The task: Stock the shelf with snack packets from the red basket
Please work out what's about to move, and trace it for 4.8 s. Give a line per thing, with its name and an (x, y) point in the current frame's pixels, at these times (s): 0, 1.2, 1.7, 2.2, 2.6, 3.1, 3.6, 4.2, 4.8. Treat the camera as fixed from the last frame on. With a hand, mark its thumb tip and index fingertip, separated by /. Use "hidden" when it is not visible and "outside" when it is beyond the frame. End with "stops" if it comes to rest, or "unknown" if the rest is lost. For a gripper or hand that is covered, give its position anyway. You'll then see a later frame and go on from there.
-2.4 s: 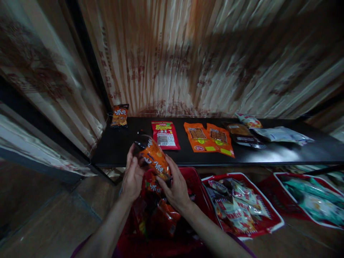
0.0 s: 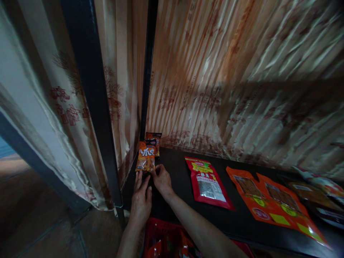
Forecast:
left hand: (148, 187)/(150, 175) (147, 177)/(150, 167) (147, 177)/(149, 167) (145, 177)/(149, 169) (145, 177)/(148, 167) (145, 177)/(148, 168) (145, 177)/(148, 168) (146, 177)/(149, 167) (146, 179)/(151, 168)
right hand: (154, 169)/(154, 170) (157, 147)/(158, 144) unknown

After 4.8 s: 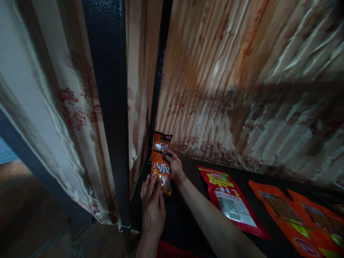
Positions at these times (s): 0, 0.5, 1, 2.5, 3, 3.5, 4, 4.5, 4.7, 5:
left hand: (157, 193)/(162, 180) (156, 191)/(160, 178) (158, 192)/(163, 179) (152, 191)/(155, 178) (156, 189)/(153, 175) (152, 190)/(154, 176) (150, 191)/(155, 177) (149, 192)/(156, 179) (150, 192)/(157, 180) (151, 192)/(159, 181)

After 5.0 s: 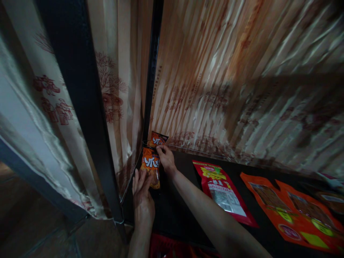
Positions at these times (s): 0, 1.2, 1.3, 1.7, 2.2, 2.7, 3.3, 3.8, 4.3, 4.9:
orange and black snack packet: (150, 167) (152, 168) (152, 168) (151, 167) (153, 170) (158, 175) stops
left hand: (145, 187)/(153, 176) (145, 186)/(150, 174) (145, 185)/(150, 174) (147, 185)/(150, 175) (151, 187)/(151, 177) outside outside outside outside/(238, 257) outside/(238, 245)
right hand: (158, 147)/(156, 149) (161, 142)/(160, 140) (162, 142)/(160, 141) (168, 150)/(166, 147) outside outside outside outside outside outside

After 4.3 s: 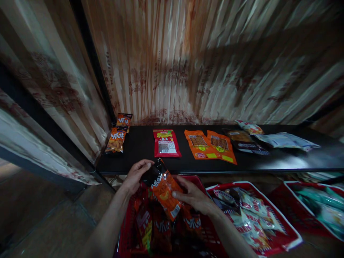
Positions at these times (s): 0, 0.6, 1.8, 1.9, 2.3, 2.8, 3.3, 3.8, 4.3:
orange and black snack packet: (164, 189) (168, 176) (160, 171) (159, 173) (161, 182) (163, 182) (161, 177) (157, 184) (168, 166)
left hand: (152, 163)/(153, 164) (155, 162)/(154, 160) (145, 155)/(145, 155) (144, 156)/(146, 155) (149, 163)/(147, 160) (147, 160)/(145, 161) (146, 158)/(143, 158) (142, 155)/(145, 156) (161, 165)/(157, 152)
right hand: (173, 193)/(167, 178) (173, 180)/(173, 168) (171, 182)/(168, 172) (173, 183)/(169, 173) (176, 190)/(170, 180) (179, 177)/(175, 170) (177, 183)/(175, 169) (172, 190)/(167, 180) (176, 178)/(176, 169)

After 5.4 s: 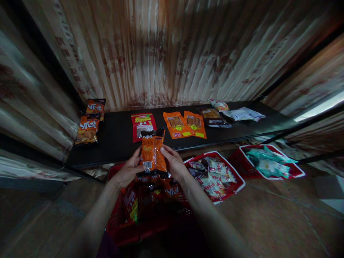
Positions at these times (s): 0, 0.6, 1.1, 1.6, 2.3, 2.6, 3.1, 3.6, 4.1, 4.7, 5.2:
orange and black snack packet: (153, 153) (156, 150) (151, 148) (151, 146) (144, 160) (137, 158) (132, 155) (131, 157) (132, 160) (127, 167) (128, 164)
left hand: (148, 166)/(145, 146) (149, 169)/(147, 148) (150, 161)/(149, 149) (142, 158)/(143, 146) (121, 143)/(126, 143) (116, 144)/(116, 148) (111, 144)/(112, 148) (112, 144)/(112, 149) (114, 146)/(114, 143) (115, 147)/(114, 149) (107, 142)/(109, 145)
right hand: (161, 149)/(159, 145) (166, 147)/(164, 143) (162, 150)/(166, 138) (148, 168)/(158, 139) (158, 167)/(149, 156) (153, 159)/(147, 158) (144, 167)/(144, 162) (143, 172)/(146, 168) (144, 176)/(144, 170) (143, 180)/(144, 179) (143, 175)/(143, 170)

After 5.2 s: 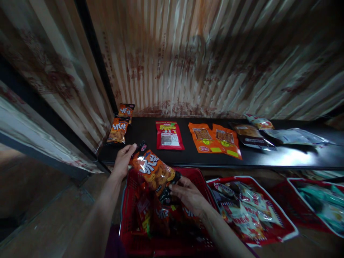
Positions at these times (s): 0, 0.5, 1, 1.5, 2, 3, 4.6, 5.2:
orange and black snack packet: (154, 171) (156, 155) (122, 137) (115, 136) (115, 137) (115, 137) (114, 134) (115, 133)
left hand: (137, 145)/(137, 149) (151, 159)/(145, 147) (116, 143)/(112, 135) (108, 147)/(106, 138) (113, 151)/(108, 141) (111, 149)/(109, 138) (118, 145)/(111, 134) (116, 145)/(113, 134)
right hand: (169, 186)/(168, 181) (166, 174)/(167, 168) (121, 146)/(127, 139) (115, 146)/(117, 140) (119, 147)/(122, 137) (120, 149)/(122, 141) (117, 107)/(117, 107) (121, 107)/(123, 107)

